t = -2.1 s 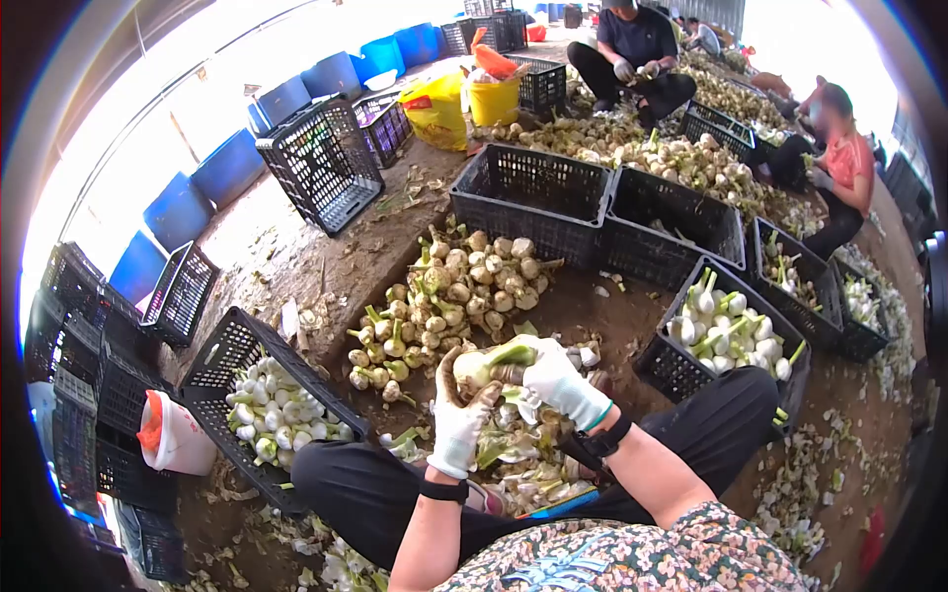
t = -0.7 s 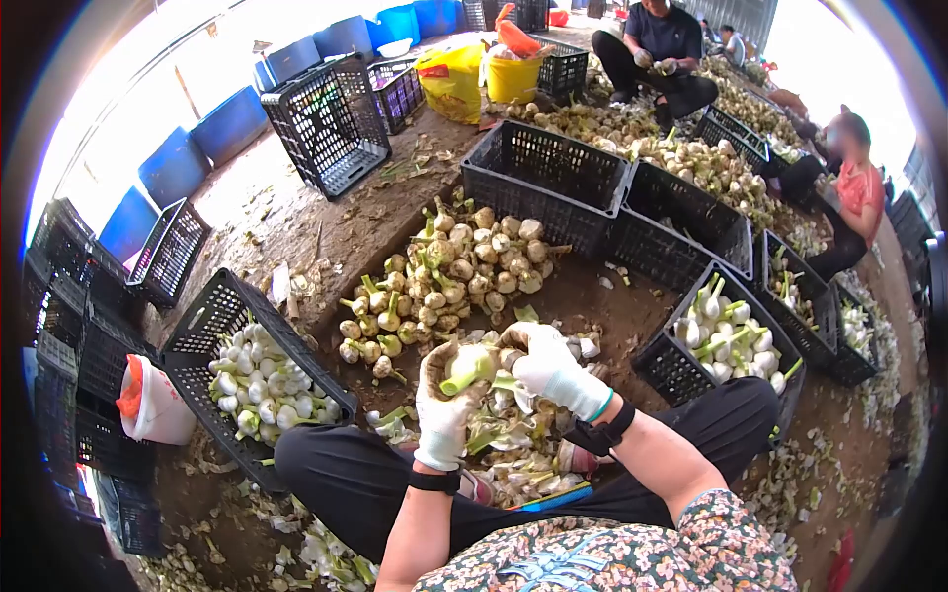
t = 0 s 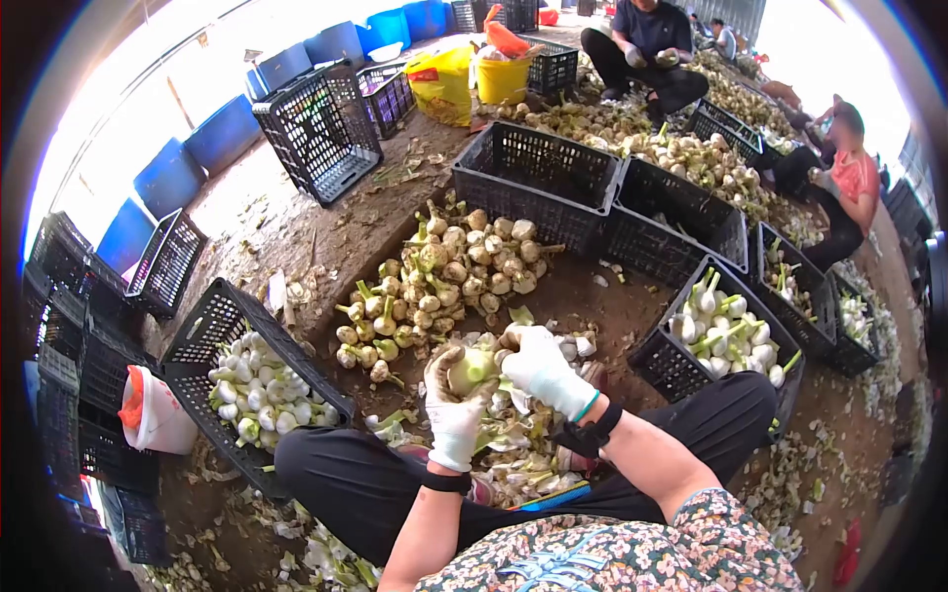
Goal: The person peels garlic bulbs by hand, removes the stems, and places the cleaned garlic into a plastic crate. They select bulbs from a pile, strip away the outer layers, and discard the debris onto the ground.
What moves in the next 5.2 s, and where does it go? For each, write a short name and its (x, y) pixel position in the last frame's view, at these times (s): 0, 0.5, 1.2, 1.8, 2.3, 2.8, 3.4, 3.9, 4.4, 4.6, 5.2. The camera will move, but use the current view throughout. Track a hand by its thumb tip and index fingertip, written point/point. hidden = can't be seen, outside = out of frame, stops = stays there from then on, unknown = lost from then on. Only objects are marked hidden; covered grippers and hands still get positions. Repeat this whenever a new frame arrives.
large garlic bulb with green stem: (472, 369) (460, 373) (463, 375) (486, 366) (485, 372) (519, 362) hidden hidden hidden hidden hidden
garlic bulb with thin stem: hidden hidden hidden hidden hidden hidden (443, 297) (421, 349) (429, 359) (443, 363) (444, 363)
left hand: (489, 379)/(461, 353) (453, 371)/(445, 352) (433, 374)/(434, 354) (463, 362)/(466, 341) (505, 377)/(493, 363) (516, 363)/(498, 330) (438, 371)/(426, 360) (418, 364)/(405, 357) (438, 369)/(417, 347) (460, 375)/(429, 348) (462, 377)/(436, 352)
right hand: (501, 359)/(500, 351) (503, 364)/(501, 348) (517, 350)/(517, 334) (507, 355)/(503, 349) (515, 359)/(514, 353) (526, 339)/(515, 331) (447, 303)/(444, 294) (435, 344)/(432, 336) (441, 353)/(437, 346) (439, 356)/(441, 352) (455, 360)/(451, 348)

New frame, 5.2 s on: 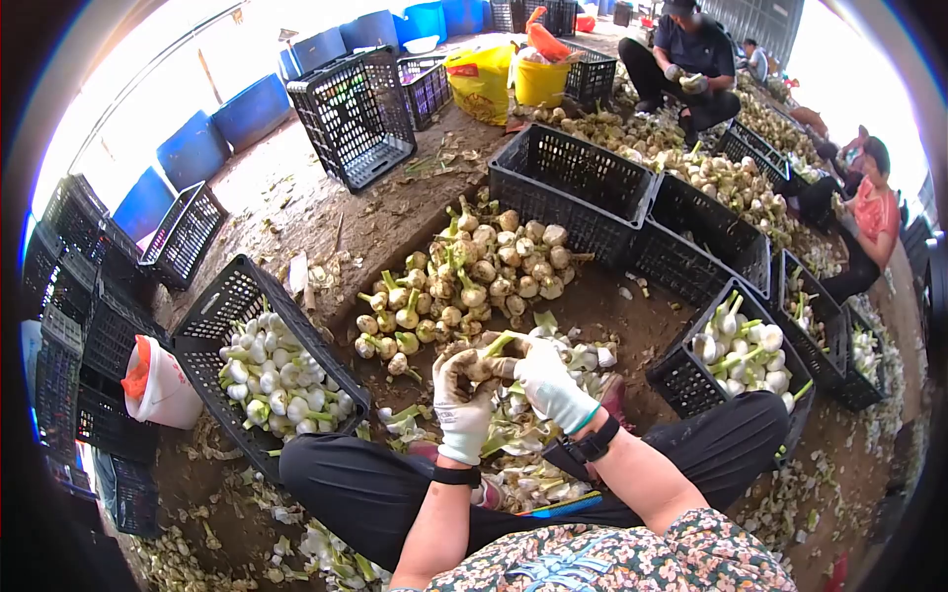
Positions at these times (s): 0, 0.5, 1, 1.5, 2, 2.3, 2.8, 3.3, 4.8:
garlic bulb with thin stem: (477, 364) (485, 362) (482, 373) (489, 387) (469, 368) (440, 373) hidden hidden hidden
garlic bulb with short stem: (397, 364) (397, 364) (397, 364) (397, 364) (397, 364) (397, 364) (397, 364) (397, 364) (444, 376)
left hand: (493, 379)/(470, 352) (493, 371)/(475, 347) (495, 379)/(478, 347) (506, 398)/(486, 352) (459, 375)/(453, 360) (411, 376)/(421, 359) (455, 385)/(450, 364) (450, 398)/(451, 381) (455, 389)/(414, 357)
right hand: (489, 362)/(486, 349) (507, 367)/(500, 352) (536, 343)/(528, 340) (512, 380)/(507, 369) (498, 369)/(498, 355) (532, 364)/(533, 351) (450, 363)/(428, 383) (459, 375)/(427, 395) (447, 357)/(442, 355)

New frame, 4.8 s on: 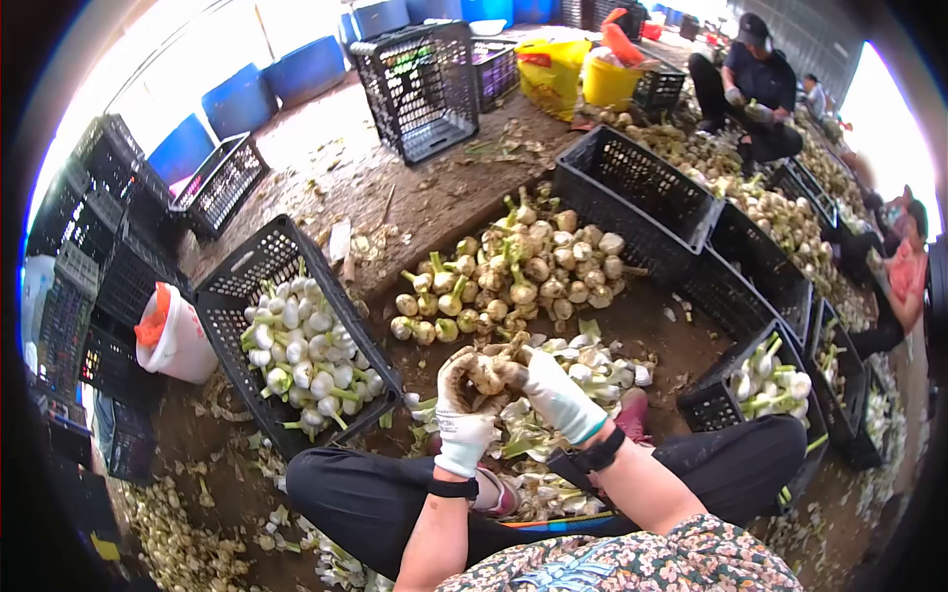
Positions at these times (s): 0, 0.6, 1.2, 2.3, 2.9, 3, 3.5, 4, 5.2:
garlic bulb with short stem: (487, 374) (526, 383) (517, 393) (523, 398) (514, 384) (510, 389) (491, 381) (437, 380) hidden
left hand: (506, 395)/(469, 356) (532, 399)/(515, 362) (541, 414)/(521, 361) (546, 418)/(527, 367) (496, 386)/(505, 361) (481, 385)/(493, 357) (466, 377)/(481, 360) (402, 383)/(417, 360) (354, 358)/(351, 335)
right hand: (503, 361)/(496, 356) (560, 393)/(553, 364) (594, 366)/(592, 350) (550, 395)/(552, 381) (558, 368)/(562, 356) (554, 372)/(556, 360) (512, 372)/(510, 363) (516, 401)/(518, 386) (437, 325)/(440, 321)

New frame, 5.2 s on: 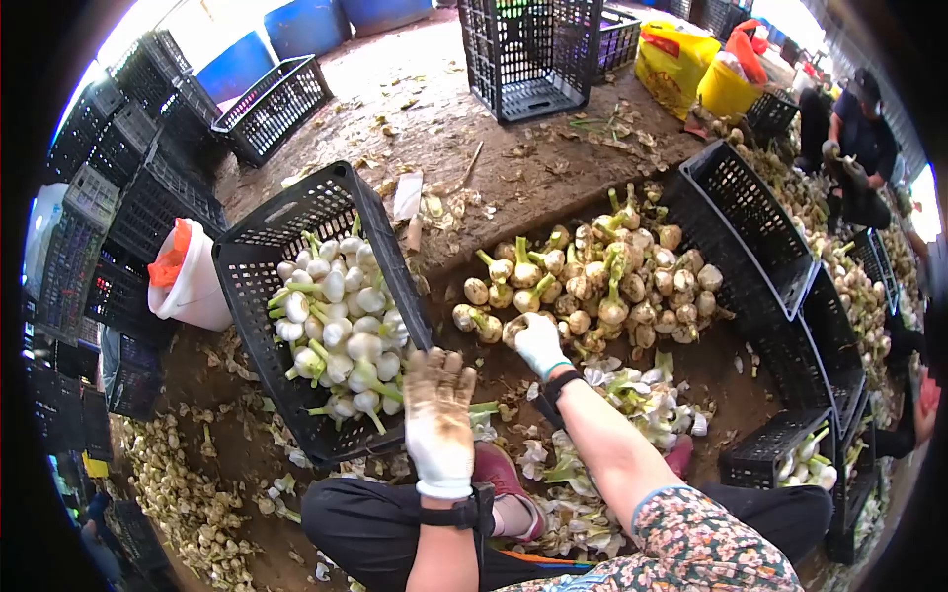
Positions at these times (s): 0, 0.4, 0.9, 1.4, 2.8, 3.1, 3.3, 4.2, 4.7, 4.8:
garlic bulb with long green stem: (517, 332) (560, 407) (637, 478) (678, 512) (608, 471) (609, 464) (612, 465) (624, 493) (602, 483) (601, 485)
left hand: (421, 390)/(419, 355) (581, 433)/(551, 378) (646, 499)/(640, 447) (684, 530)/(692, 482) (617, 494)/(607, 449) (620, 489)/(610, 451) (620, 486)/(606, 436) (630, 519)/(628, 447) (614, 501)/(623, 442) (614, 504)/(622, 446)
right hand: (512, 331)/(515, 324) (582, 389)/(570, 375) (657, 480)/(647, 453) (707, 511)/(696, 481) (635, 479)/(626, 442) (636, 465)/(627, 441) (635, 461)/(638, 439) (675, 430)/(670, 416) (639, 492)/(635, 476) (633, 490)/(633, 476)

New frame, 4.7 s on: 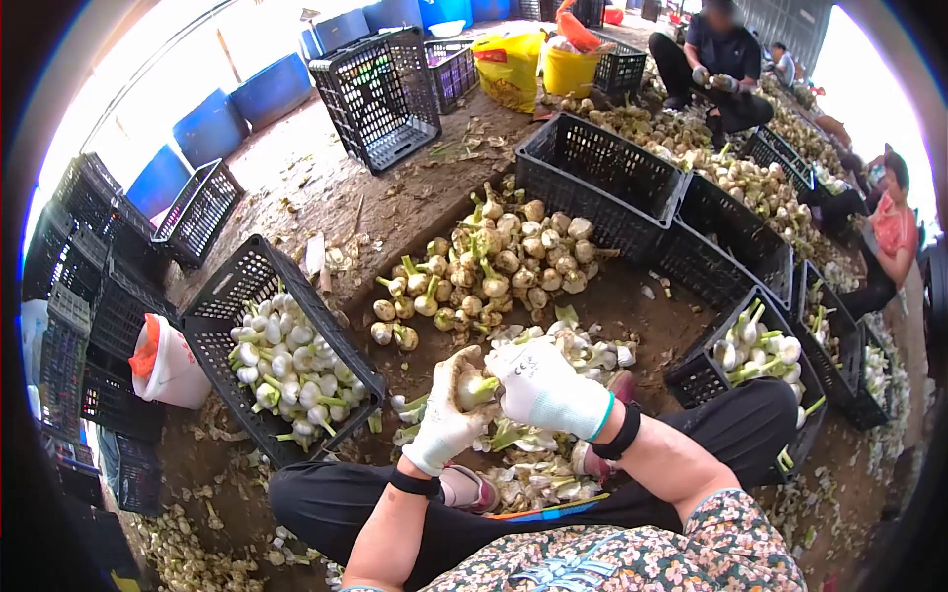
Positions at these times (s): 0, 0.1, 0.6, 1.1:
garlic bulb with long green stem: (471, 389) (471, 391) (460, 370) (449, 370)
left hand: (496, 407)/(474, 351) (496, 408)/(476, 354) (459, 370)/(446, 349) (427, 366)/(435, 347)
right hand: (507, 388)/(498, 376) (500, 387)/(497, 377) (493, 368)/(495, 358) (510, 364)/(510, 358)

